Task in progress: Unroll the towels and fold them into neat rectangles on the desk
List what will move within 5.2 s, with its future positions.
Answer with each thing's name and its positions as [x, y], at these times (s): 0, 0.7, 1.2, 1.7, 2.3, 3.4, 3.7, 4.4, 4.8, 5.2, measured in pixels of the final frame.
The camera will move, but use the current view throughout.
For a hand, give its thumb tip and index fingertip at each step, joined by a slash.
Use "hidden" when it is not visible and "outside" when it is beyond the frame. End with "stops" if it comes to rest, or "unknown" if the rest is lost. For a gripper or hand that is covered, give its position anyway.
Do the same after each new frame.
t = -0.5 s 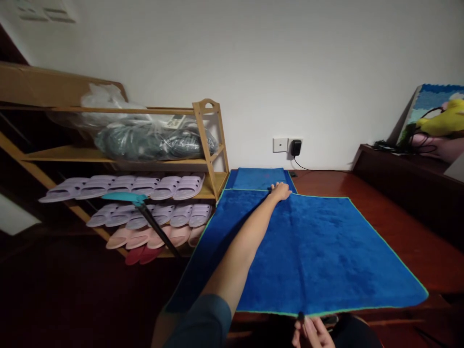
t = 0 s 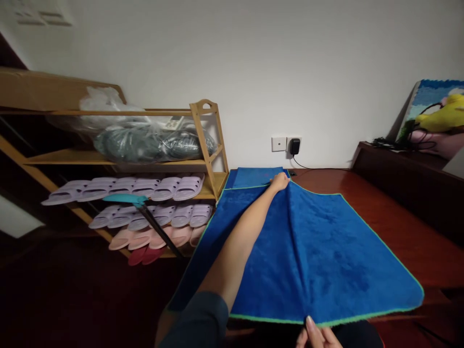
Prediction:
blue towel with green trim: [299, 246] [298, 245] [325, 209] [310, 205] [295, 197] [265, 308] [274, 307] [277, 258] [273, 250] [272, 240]
left hand: [290, 179]/[287, 176] [258, 145]/[254, 145] [232, 137]/[230, 132] [210, 135]/[202, 134] [193, 130]/[189, 136] [7, 211]/[38, 225] [87, 255]/[98, 263] [194, 198]/[196, 204] [216, 192]/[211, 201] [226, 188]/[224, 194]

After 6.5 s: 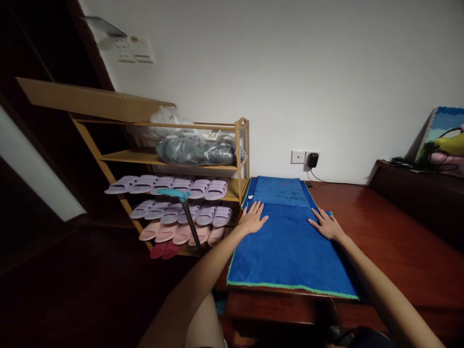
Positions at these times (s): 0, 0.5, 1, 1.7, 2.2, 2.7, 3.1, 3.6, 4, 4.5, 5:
blue towel with green trim: [290, 244] [290, 244] [290, 244] [290, 244] [290, 244] [290, 244] [290, 244] [290, 244] [290, 244] [290, 244] [295, 263]

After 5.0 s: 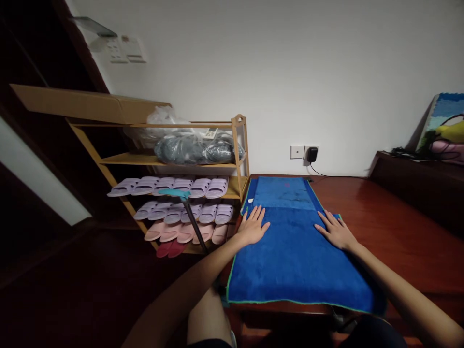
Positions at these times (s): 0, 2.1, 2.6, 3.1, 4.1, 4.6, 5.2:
blue towel with green trim: [296, 256] hidden [295, 236] [305, 194] [295, 222] [286, 221] [282, 227]

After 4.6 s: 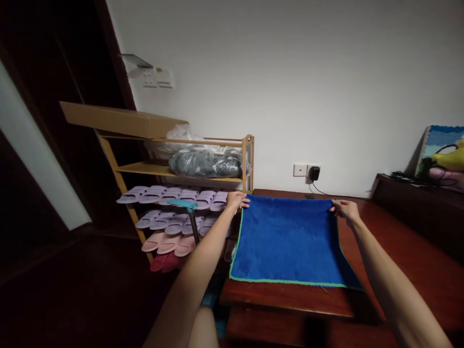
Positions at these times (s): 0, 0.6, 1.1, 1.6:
blue towel with green trim: [289, 239] [285, 246] [284, 247] [295, 282]
light blue towel: [283, 207] [283, 207] [283, 207] [290, 222]
dark blue towel: [246, 235] [246, 235] [246, 235] [254, 222]
left hand: [248, 193]/[247, 194] [263, 210]/[261, 203] [271, 219]/[265, 211] [277, 246]/[273, 229]
right hand: [330, 198]/[333, 206] [305, 213]/[308, 207] unknown

